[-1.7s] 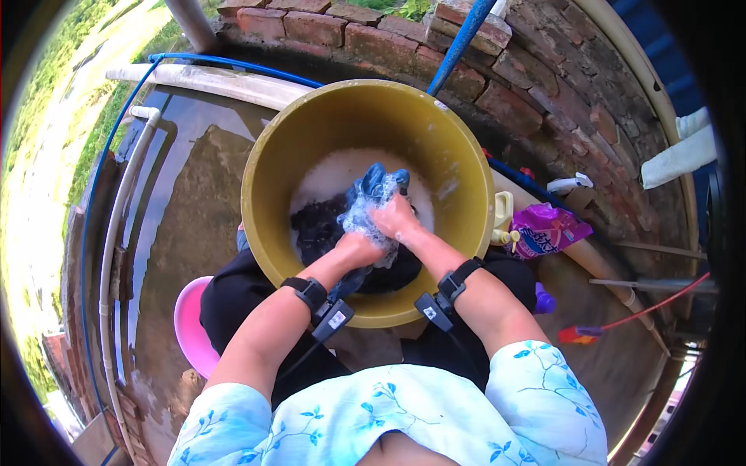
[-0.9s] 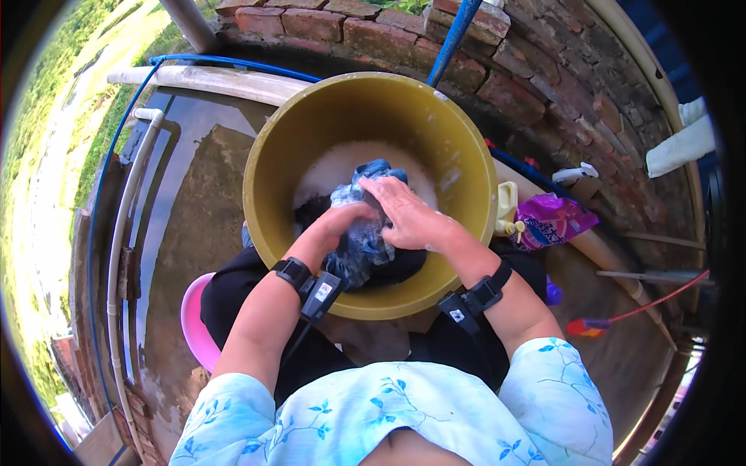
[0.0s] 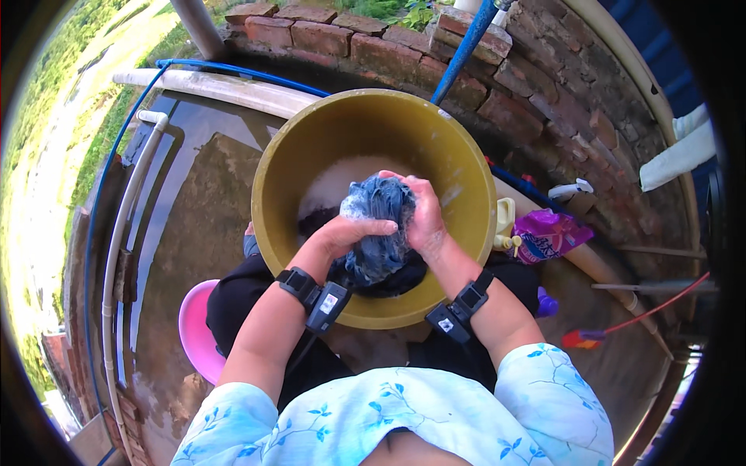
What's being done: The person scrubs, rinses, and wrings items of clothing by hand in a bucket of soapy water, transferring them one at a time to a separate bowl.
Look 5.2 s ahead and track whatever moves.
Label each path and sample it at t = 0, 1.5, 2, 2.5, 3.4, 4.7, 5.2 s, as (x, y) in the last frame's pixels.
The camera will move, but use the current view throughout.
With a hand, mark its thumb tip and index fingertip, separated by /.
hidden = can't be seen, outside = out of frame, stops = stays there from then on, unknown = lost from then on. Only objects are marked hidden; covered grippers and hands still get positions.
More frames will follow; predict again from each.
blue garment: (378, 224) (352, 197) (364, 204) (366, 212) (370, 205) (397, 207) (321, 172)
left hand: (395, 229)/(397, 206) (369, 175)/(374, 174) (364, 171)/(369, 170) (351, 165)/(358, 165) (382, 206)/(375, 189) (407, 224)/(407, 205) (310, 143)/(317, 139)
right hand: (407, 178)/(385, 174) (371, 186)/(380, 176) (394, 168)/(374, 172) (391, 206)/(383, 171) (404, 185)/(407, 161) (399, 205)/(376, 205) (411, 186)/(404, 189)

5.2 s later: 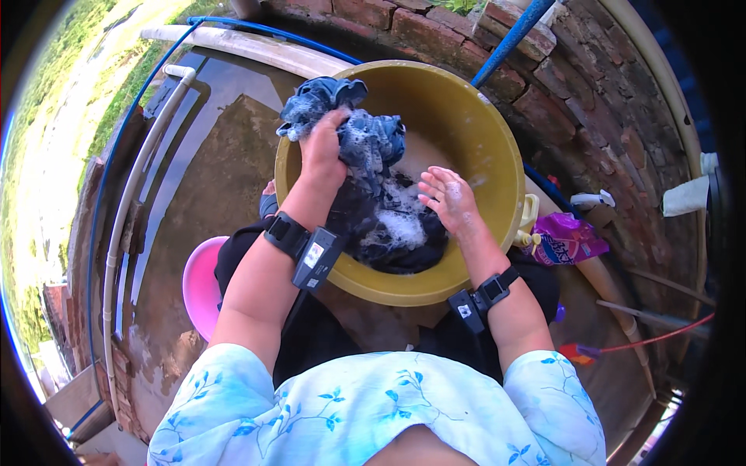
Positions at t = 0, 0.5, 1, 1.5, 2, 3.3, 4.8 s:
blue garment: (350, 137) (391, 160) (433, 232) (393, 174) (369, 97) hidden hidden
black garment: (387, 231) (387, 231) (387, 231) (387, 231) (387, 231) (451, 184) (392, 193)
left hand: (342, 106)/(349, 103) (403, 156)/(389, 138) (414, 229)/(439, 223) (409, 232)/(406, 226) (352, 86)/(365, 87) (389, 182)/(398, 121) (375, 169)/(375, 163)
right hand: (438, 165)/(430, 167) (449, 151)/(405, 149) (420, 154)/(413, 156) (388, 150)/(389, 140) (445, 122)/(439, 120) (512, 120)/(522, 97) (408, 159)/(413, 143)

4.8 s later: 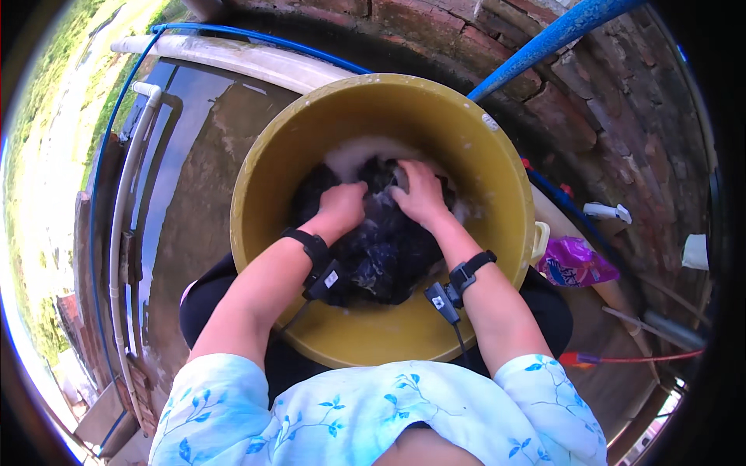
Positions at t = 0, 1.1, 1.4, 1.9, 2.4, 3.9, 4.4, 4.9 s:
black garment: (375, 231) (374, 234) (382, 237) (363, 236) (364, 246) (388, 226) (383, 229) (383, 222)
left hand: (356, 199)/(357, 189) (406, 220)/(412, 214) (388, 221)/(391, 218) (358, 190)/(349, 187) (371, 229)/(375, 207) (346, 251)/(350, 217) (380, 196)/(369, 183) (416, 225)/(404, 218)
right hand: (394, 186)/(400, 163) (417, 210)/(417, 205) (407, 219)/(408, 211) (358, 244)/(363, 229) (379, 214)/(378, 198) (431, 193)/(420, 176) (404, 218)/(378, 223) (413, 200)/(398, 193)

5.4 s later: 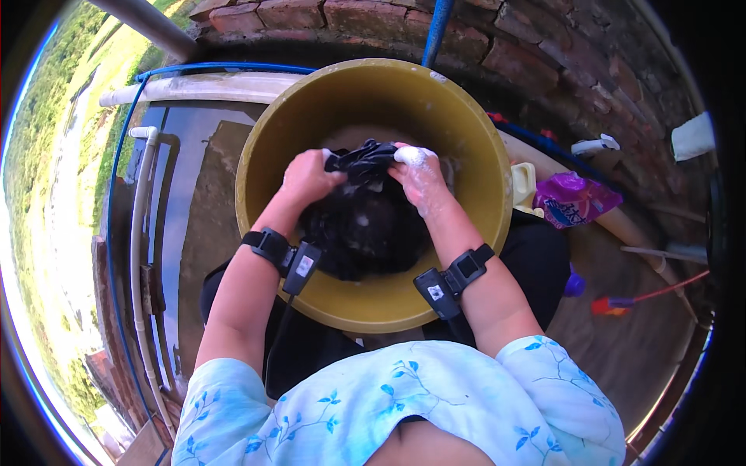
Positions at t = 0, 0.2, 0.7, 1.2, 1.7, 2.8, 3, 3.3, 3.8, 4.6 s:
black garment: (364, 207) (349, 197) (360, 201) (368, 211) (356, 205) (358, 195) (359, 191) (350, 214) stops
left hand: (342, 177)/(327, 160) (338, 143)/(331, 131) (409, 183)/(396, 190) (347, 186)/(337, 173) (392, 157)/(381, 163) (324, 153)/(329, 139) (328, 138)/(326, 122) (382, 166)/(373, 163) (355, 144)/(349, 142) (387, 157)/(382, 162)
right hand: (400, 144)/(394, 142) (401, 145)/(376, 152) (391, 172)/(373, 174) (403, 153)/(394, 156) (388, 165)/(368, 164) (409, 161)/(407, 158) (405, 131)/(390, 131) (383, 158)/(361, 160) (367, 166)/(355, 166) (387, 157)/(368, 159)

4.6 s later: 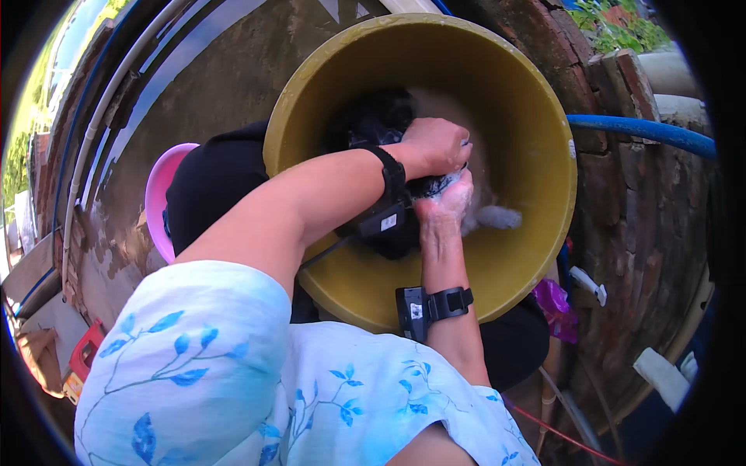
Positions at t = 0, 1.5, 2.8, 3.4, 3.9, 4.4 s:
black garment: (396, 175) (453, 213) (522, 359) (433, 186) (432, 165) (421, 180)
left hand: (474, 161)/(462, 157) (452, 154)/(466, 112) outside (391, 149)/(406, 117) (403, 174)/(429, 133) (411, 184)/(394, 175)
right hand: (468, 157)/(450, 140) (521, 156)/(522, 140) (675, 305)/(671, 241) (470, 172)/(494, 179) (433, 190)/(441, 139) (436, 181)/(441, 180)

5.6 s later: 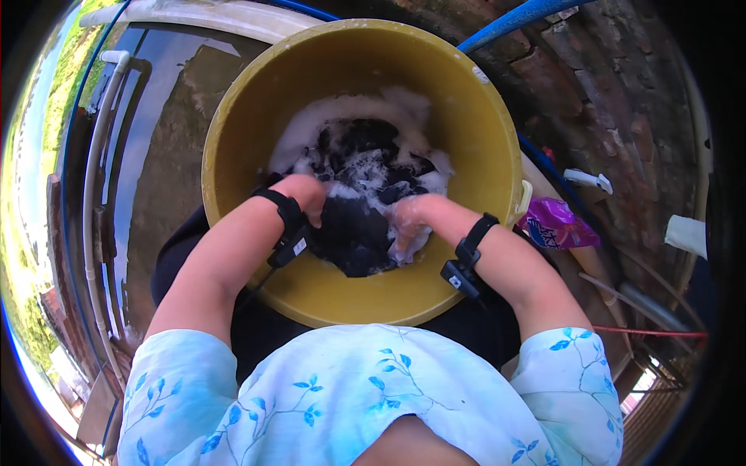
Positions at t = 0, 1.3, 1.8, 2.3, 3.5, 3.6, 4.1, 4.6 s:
black garment: (359, 198) (339, 193) stops
small pale pink garment: (408, 242) (405, 175) (366, 204) (362, 213) (383, 190) (353, 192) (355, 199) (361, 210)
left hand: (318, 219)/(328, 185) (389, 180)/(393, 157) (330, 110)/(349, 115) (398, 213)/(383, 194) (421, 205)/(399, 201) (401, 184)/(381, 188) (370, 151)/(348, 154) (311, 111)/(316, 97)
right hand: (406, 250)/(395, 227) (421, 162)/(411, 135) (362, 171)/(355, 129) (368, 155)/(346, 162) (402, 155)/(369, 161) (391, 153)/(357, 159) (377, 147)/(357, 145) (356, 187)/(362, 163)

